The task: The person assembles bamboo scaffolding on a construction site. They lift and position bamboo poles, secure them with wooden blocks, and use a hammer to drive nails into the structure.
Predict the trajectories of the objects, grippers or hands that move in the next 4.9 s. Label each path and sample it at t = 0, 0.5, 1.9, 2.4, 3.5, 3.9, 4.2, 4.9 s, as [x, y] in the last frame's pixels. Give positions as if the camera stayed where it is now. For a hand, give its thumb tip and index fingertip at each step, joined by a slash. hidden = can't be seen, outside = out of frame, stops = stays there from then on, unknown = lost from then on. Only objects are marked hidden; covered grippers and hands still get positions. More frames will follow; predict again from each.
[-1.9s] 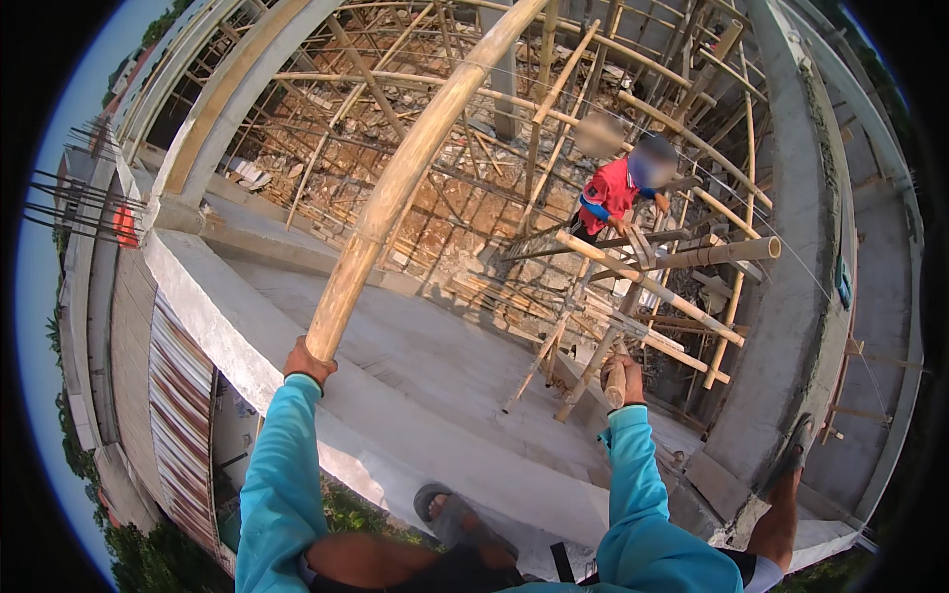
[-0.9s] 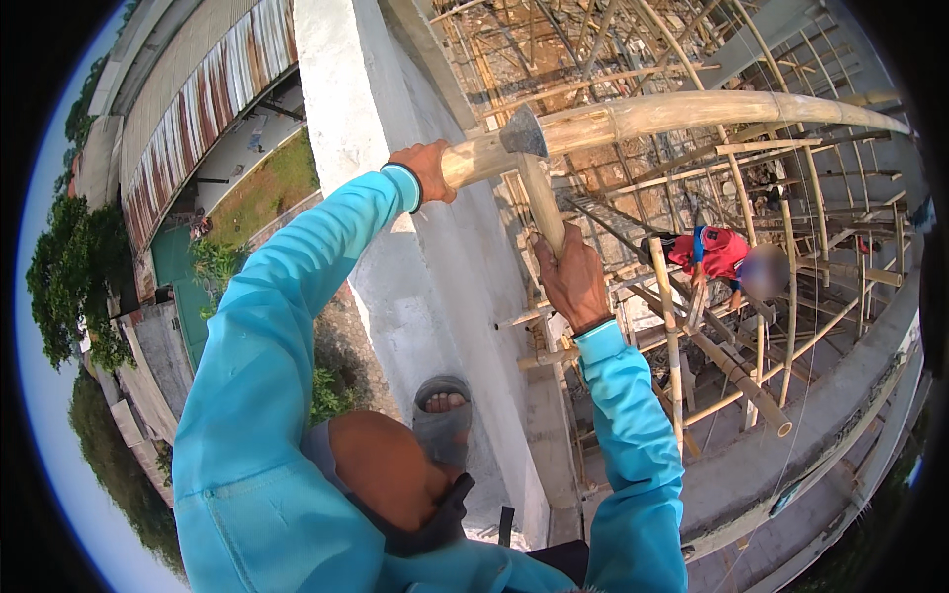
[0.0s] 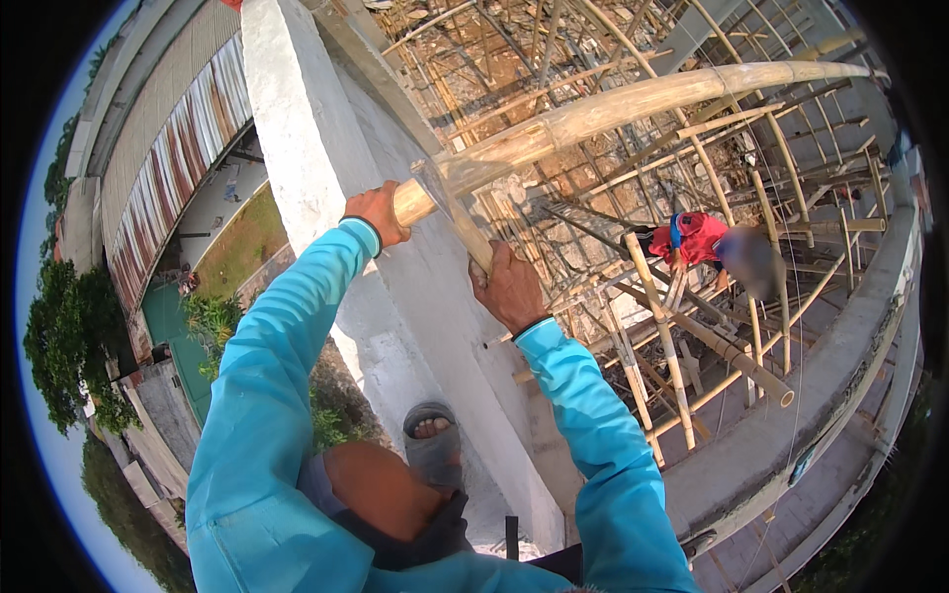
hatchet with wooden handle: [460, 219] [474, 212] [479, 217] [571, 301] [678, 397] [679, 386] [682, 375] [683, 430]
long bamboo pole: [623, 104] [659, 95] [692, 85] [725, 84] [652, 98] [655, 95] [644, 93] [603, 114]
flat wooden block: [673, 289] [673, 289] [673, 289] [673, 289] [673, 289] [673, 289] [673, 289] [647, 353]
thick wooden block: [681, 291] [681, 291] [681, 291] [681, 291] [681, 291] [681, 291] [652, 331] [646, 357]
left hand: [401, 234]/[389, 193] [395, 231]/[386, 195] [392, 234]/[382, 197] [392, 231]/[384, 195] [383, 218]/[374, 182] [379, 218]/[368, 184] [379, 219]/[369, 185] [392, 224]/[382, 181]
right hand: [470, 263]/[492, 254] [465, 263]/[484, 251] [469, 262]/[487, 254] [527, 324]/[539, 318] [660, 373]/[651, 383] [667, 356]/[656, 372] [655, 355]/[655, 367] [648, 431]/[650, 420]

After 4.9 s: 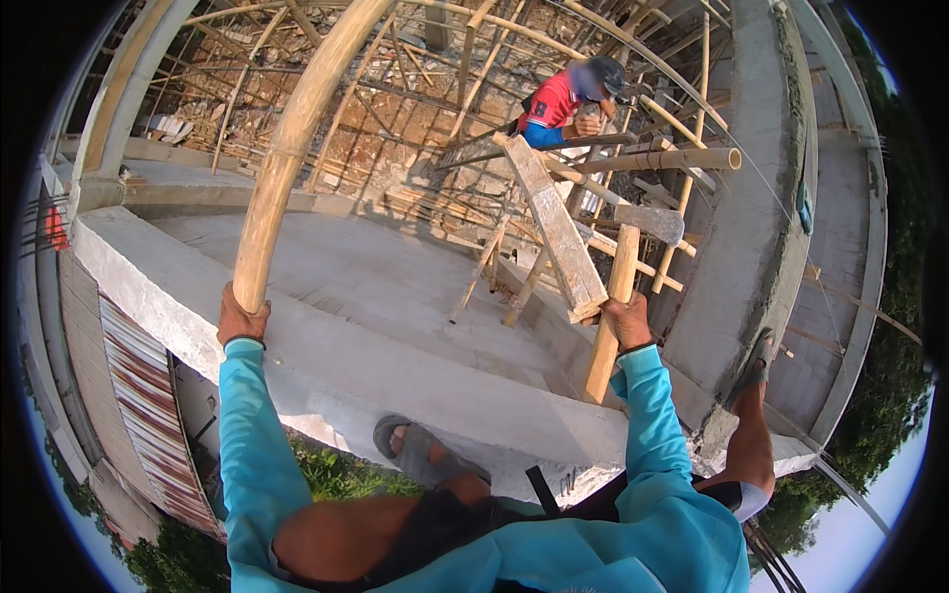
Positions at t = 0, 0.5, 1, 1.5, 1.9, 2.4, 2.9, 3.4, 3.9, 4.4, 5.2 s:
hatchet with wooden handle: [620, 282] [504, 276] [376, 336] [307, 421] [319, 419] [340, 423] stops
long bamboo pole: [314, 89] [263, 113] stops
flat wooden block: [555, 230] [362, 259] [236, 347] [196, 336] [257, 307] [270, 289] [290, 298] [283, 307] [300, 313] [306, 304] [324, 300]
thick wooden block: [572, 230] [326, 287] [235, 307] [241, 322] [246, 332] [278, 253] [294, 269] [311, 285] [330, 288] [327, 275] hidden
thin tie wire: [540, 191] [364, 193] [198, 306] [161, 315] [237, 279] [292, 280] [300, 269] [296, 281] [320, 276] [326, 275] [339, 269]
left hand: [264, 304]/[233, 281] [296, 285]/[276, 262] [206, 360]/[239, 283] [192, 359]/[195, 321] [265, 327]/[256, 294] [328, 316]/[266, 290] [313, 329]/[311, 272] [293, 345]/[329, 283] [303, 342]/[354, 294] [318, 338]/[344, 286] [352, 330]/[327, 265]
right hand: [602, 302]/[599, 288] [512, 338]/[509, 320] [415, 385]/[416, 362] [369, 420]/[361, 403] [374, 418]/[370, 408] [309, 324]/[327, 280] [322, 303]/[338, 289] [321, 262]/[331, 271] [358, 259]/[346, 249] [378, 252]/[365, 246] [380, 283]/[383, 263]

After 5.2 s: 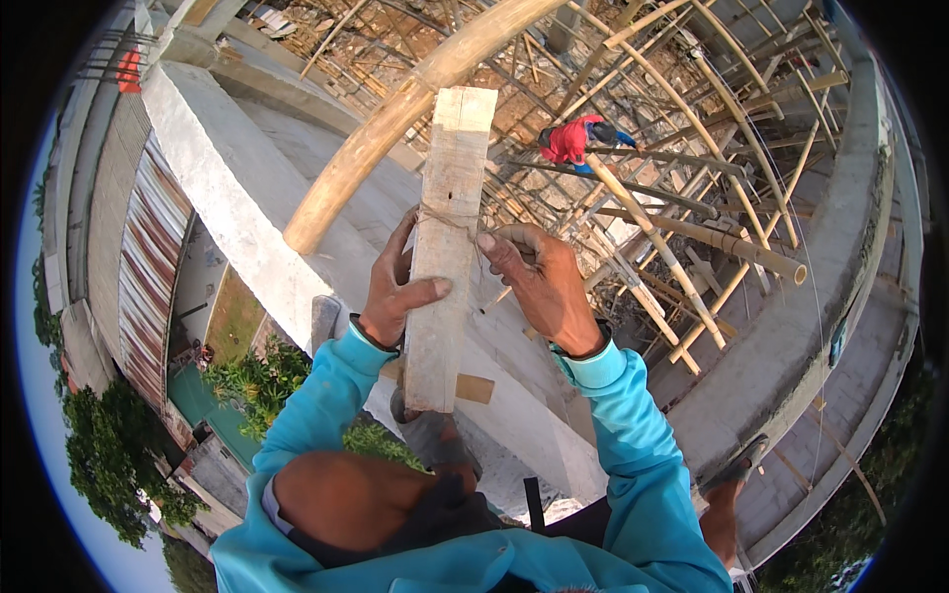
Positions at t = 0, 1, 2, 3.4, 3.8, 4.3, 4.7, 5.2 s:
flat wooden block: [445, 249] [526, 167] [764, 276] [774, 430] hidden hidden hidden hidden
thin tie wire: [451, 222] [532, 213] [807, 222] [821, 409] [824, 539] hidden hidden hidden
left hand: [448, 288]/[434, 213] [480, 284]/[466, 183] [777, 355]/[738, 183] [768, 483]/[766, 374] unknown
right hand: [489, 255]/[496, 236] [550, 250]/[562, 233] [815, 289]/[807, 279] [818, 449]/[818, 424] [827, 555]/[821, 549] unknown

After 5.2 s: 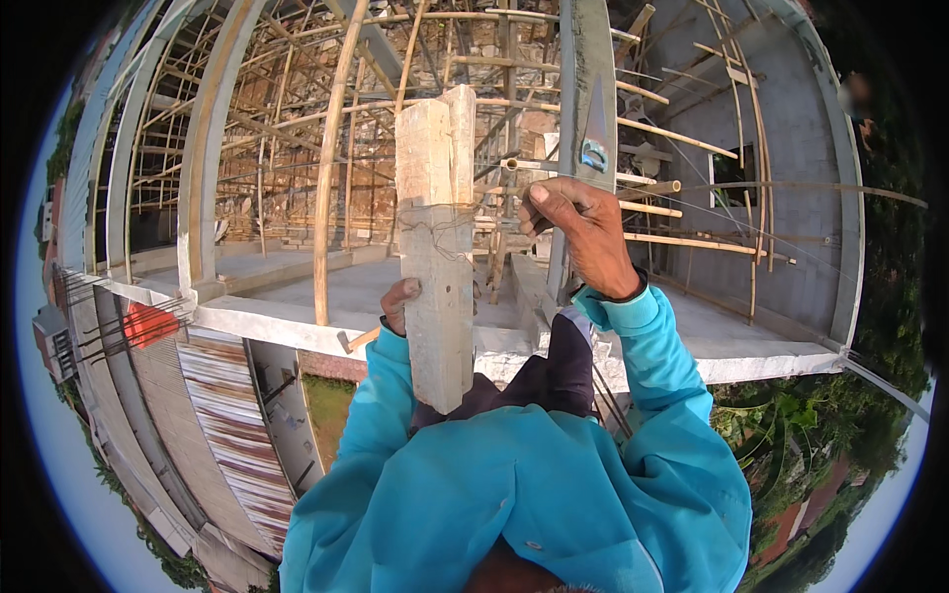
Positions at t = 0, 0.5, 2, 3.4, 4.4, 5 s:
flat wooden block: [433, 252] [434, 231] [422, 202] [480, 207] [483, 195] [454, 222]
thick wooden block: [464, 230] hidden [380, 189] [517, 221] [521, 199] [488, 203]
thin tie wire: [452, 222] [449, 198] [428, 208] [506, 190] [517, 163] [482, 192]
left hand: [410, 283]/[462, 258] [411, 262]/[450, 234] [443, 263]/[373, 195] [492, 256]/[477, 220] [523, 252]/[464, 186] [446, 251]/[466, 222]
right hand: [524, 206]/[519, 211] [502, 245]/[489, 223] [470, 204]/[463, 201] [497, 224]/[496, 201] [501, 196]/[541, 172] [525, 199]/[528, 181]

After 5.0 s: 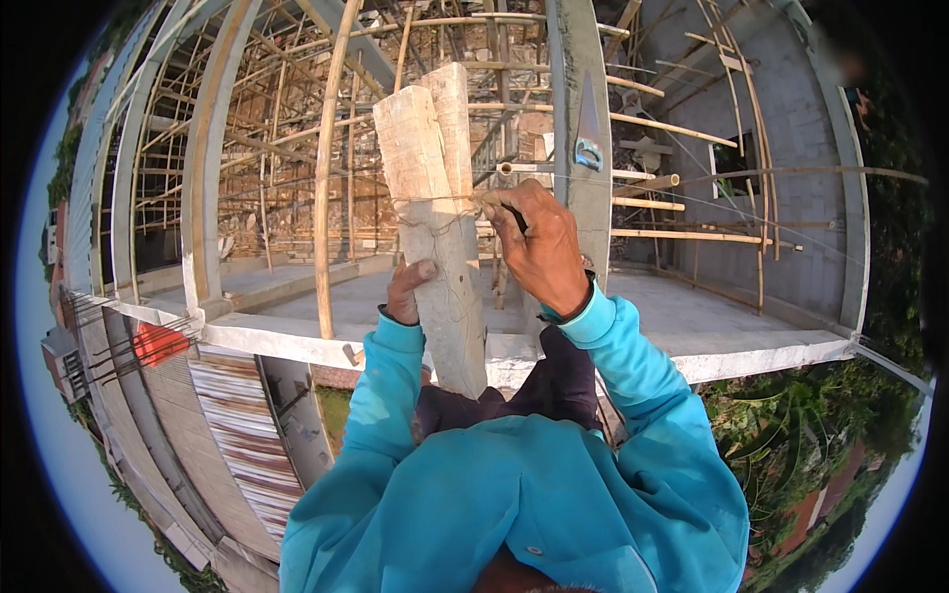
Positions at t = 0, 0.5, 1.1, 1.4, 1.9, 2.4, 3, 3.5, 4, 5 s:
flat wooden block: [432, 237] [438, 246] [461, 235] [444, 251] [473, 235] [412, 193] [433, 346] [485, 231] [482, 225] [444, 261]
thick wooden block: [464, 215] [471, 224] [477, 208] [476, 229] [495, 248] [437, 198] [455, 332] [505, 213] [529, 203] [532, 217]
thin tie wire: [448, 208] [456, 194] [466, 204] [460, 210] [486, 176] [702, 192] hidden hidden hidden hidden
left hand: [423, 267]/[446, 235] [423, 258]/[451, 235] [472, 257]/[443, 199] [433, 259]/[455, 231] [479, 291]/[452, 220] [443, 256]/[392, 223] [431, 368]/[419, 331] [481, 244]/[494, 236] [473, 213]/[481, 213] [431, 244]/[465, 244]
right hand: [492, 211]/[495, 192] [505, 159]/[502, 179] [502, 215]/[508, 207] [497, 203]/[501, 202] [510, 155]/[520, 142] [688, 195]/[692, 204] [757, 275]/[760, 277] [533, 267]/[547, 244] [520, 234]/[533, 214] [534, 222]/[528, 220]

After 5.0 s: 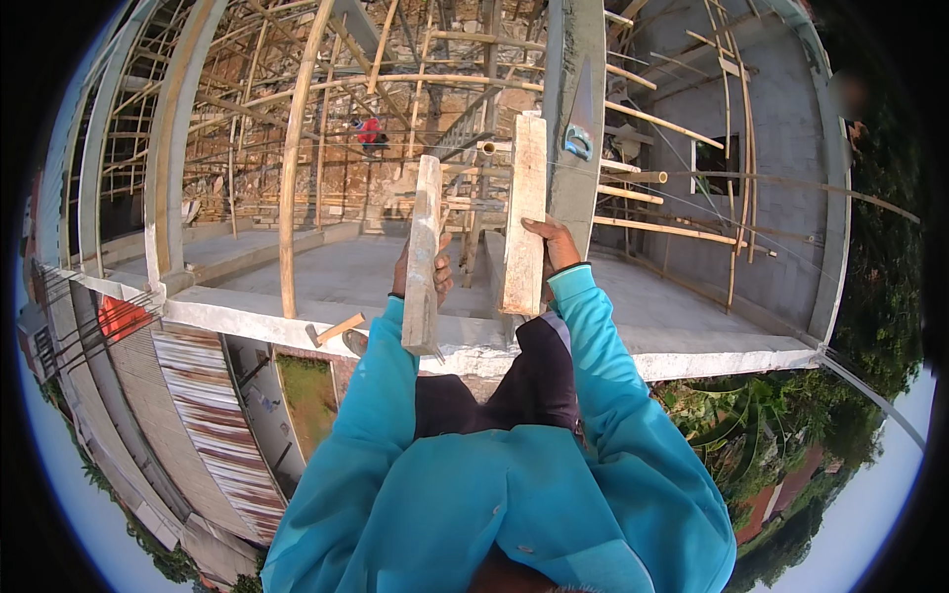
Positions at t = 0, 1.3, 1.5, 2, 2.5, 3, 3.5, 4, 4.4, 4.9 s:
flat wooden block: [424, 255] [404, 322] [405, 325] [403, 319] [410, 303] [426, 265] [372, 290] [364, 288] [347, 286] [326, 308]
thick wooden block: [525, 213] outside hidden hidden hidden hidden hidden hidden hidden hidden
left hand: [411, 235]/[448, 236] [384, 304]/[415, 309] [388, 311]/[418, 316] [387, 305]/[414, 312] [398, 284]/[419, 290] [422, 240]/[434, 256] [373, 276]/[376, 280] [355, 271]/[366, 269] [332, 287]/[347, 264] [300, 303]/[323, 283]
right hand: [527, 220]/[520, 216] outside unknown

